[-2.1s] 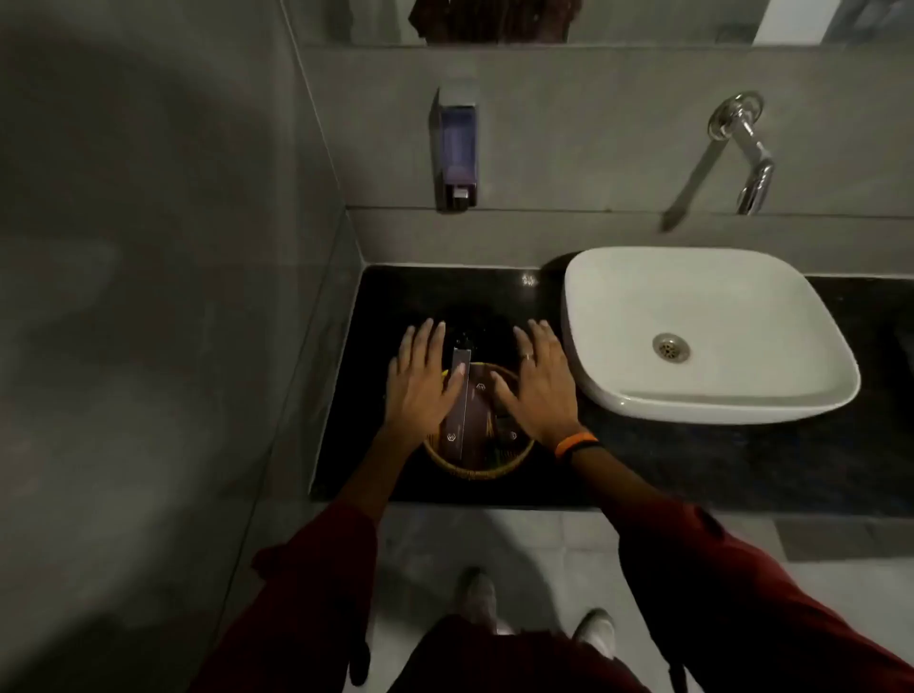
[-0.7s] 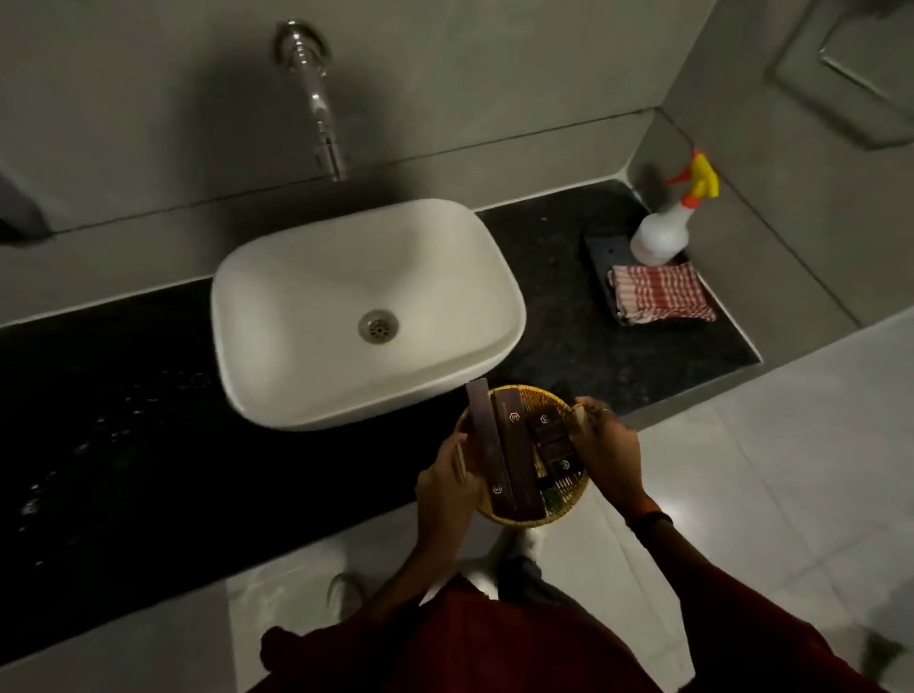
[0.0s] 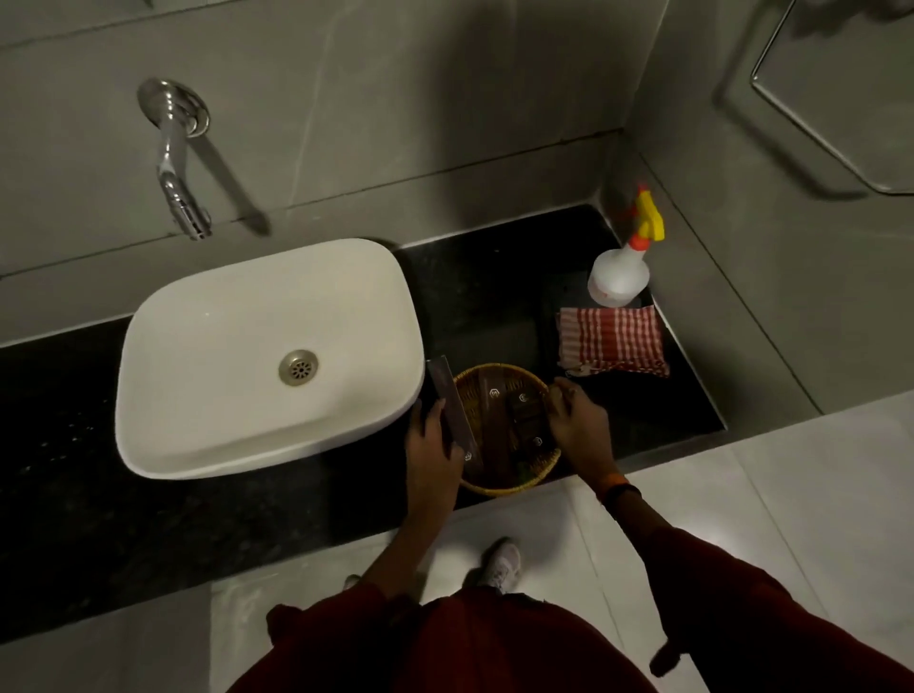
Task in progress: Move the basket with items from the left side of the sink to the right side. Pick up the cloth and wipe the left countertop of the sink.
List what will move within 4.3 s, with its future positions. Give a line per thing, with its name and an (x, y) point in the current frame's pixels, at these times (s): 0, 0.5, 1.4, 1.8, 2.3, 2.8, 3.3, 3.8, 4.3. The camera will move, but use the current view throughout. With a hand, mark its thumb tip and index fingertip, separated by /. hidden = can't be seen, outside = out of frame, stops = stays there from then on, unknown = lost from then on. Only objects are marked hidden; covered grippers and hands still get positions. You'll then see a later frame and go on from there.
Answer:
red and white checked cloth: (611, 342) (611, 338) (558, 319) (332, 377) (74, 544) (139, 530) (149, 458) (66, 436) (73, 439)
left hand: (458, 443)/(440, 404) (574, 353)/(574, 322) (539, 327)/(545, 321) (306, 399)/(310, 386) (48, 560)/(52, 547) (65, 532)/(66, 498) (85, 527)/(78, 492) (82, 528)/(77, 494) (86, 428)/(99, 399)
right hand: (552, 398)/(555, 384) (607, 348)/(616, 325) (571, 320)/(567, 318) (343, 392)/(345, 377) (64, 549)/(82, 542) (93, 523)/(153, 491) (95, 459)/(163, 422) (34, 477)/(43, 424) (110, 500)/(145, 456)

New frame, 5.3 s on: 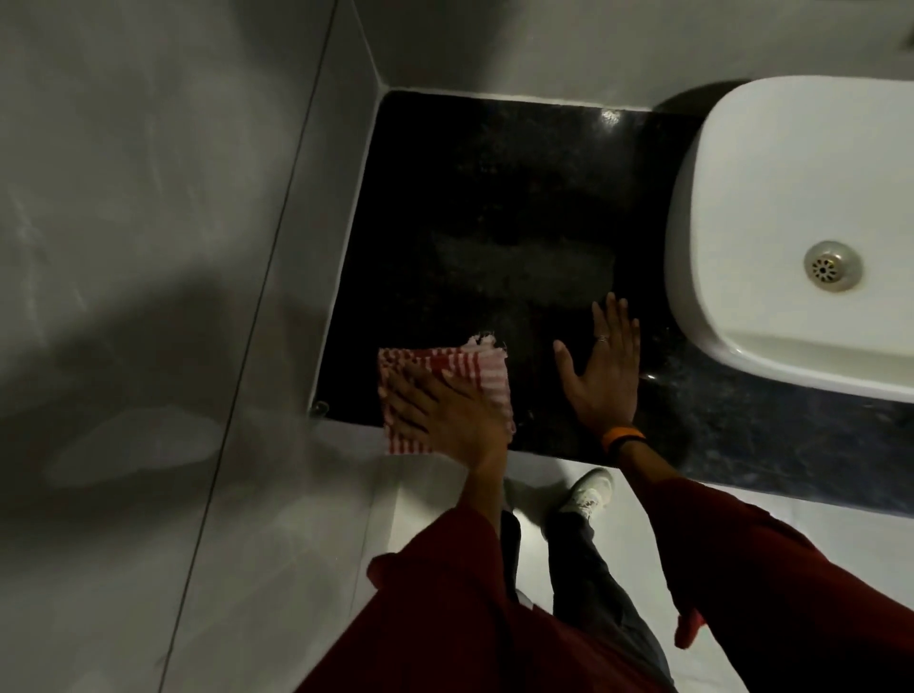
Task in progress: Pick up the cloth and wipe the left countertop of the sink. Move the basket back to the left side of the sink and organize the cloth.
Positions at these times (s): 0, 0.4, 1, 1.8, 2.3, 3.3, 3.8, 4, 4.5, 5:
round wicker basket with toiletries: outside outside outside outside outside outside (887, 524) (733, 483) (517, 366) (518, 361)
red and white checked cloth: (446, 397) (469, 403) (504, 413) (530, 254) (531, 256) (531, 256) (531, 256) (531, 256) (531, 256) (533, 247)
left hand: (452, 376)/(413, 367) (444, 390)/(447, 368) (469, 419)/(470, 395) (497, 261)/(501, 224) (706, 433)/(712, 388) outside (881, 532)/(900, 471) (702, 493)/(716, 434) (465, 371)/(478, 338) (476, 278)/(470, 238)
right hand: (561, 341)/(599, 306) (502, 425)/(489, 384) (538, 418)/(535, 403) (562, 277)/(573, 240) (735, 444)/(760, 405) outside outside (891, 517)/(890, 487) (602, 356)/(605, 338) (590, 290)/(605, 265)

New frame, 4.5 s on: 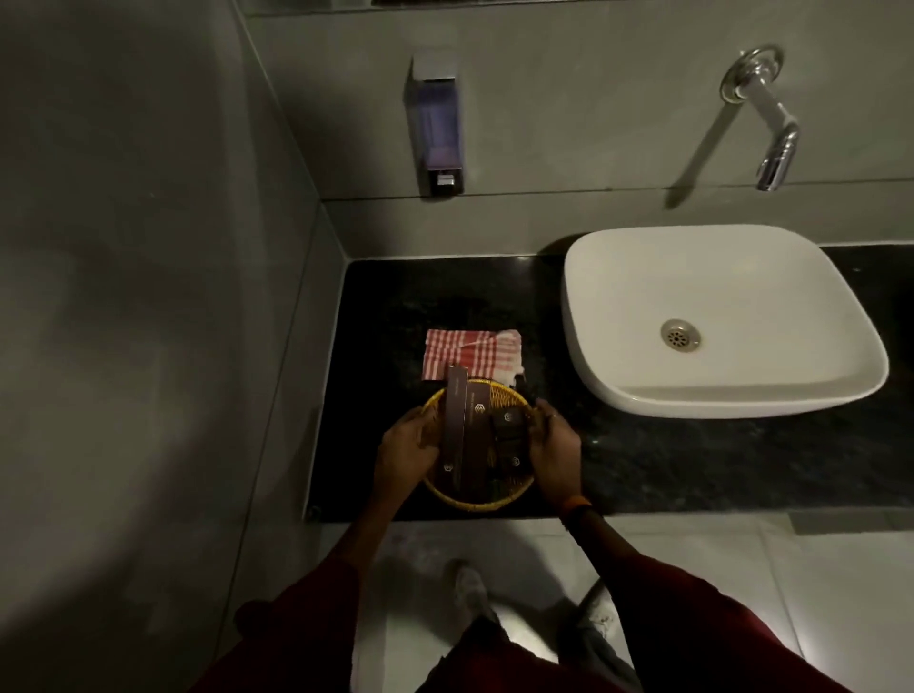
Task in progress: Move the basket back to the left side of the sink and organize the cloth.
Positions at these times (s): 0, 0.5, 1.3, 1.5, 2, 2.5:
red and white checked cloth: (473, 356) (473, 350) (532, 295) (646, 304) outside outside
left hand: (437, 449)/(443, 421) (434, 375)/(426, 348) (501, 265)/(506, 246) (630, 271)/(638, 256) outside outside
right hand: (537, 417)/(537, 405) (517, 370)/(524, 352) (578, 277)/(575, 255) (713, 294)/(715, 271) outside outside

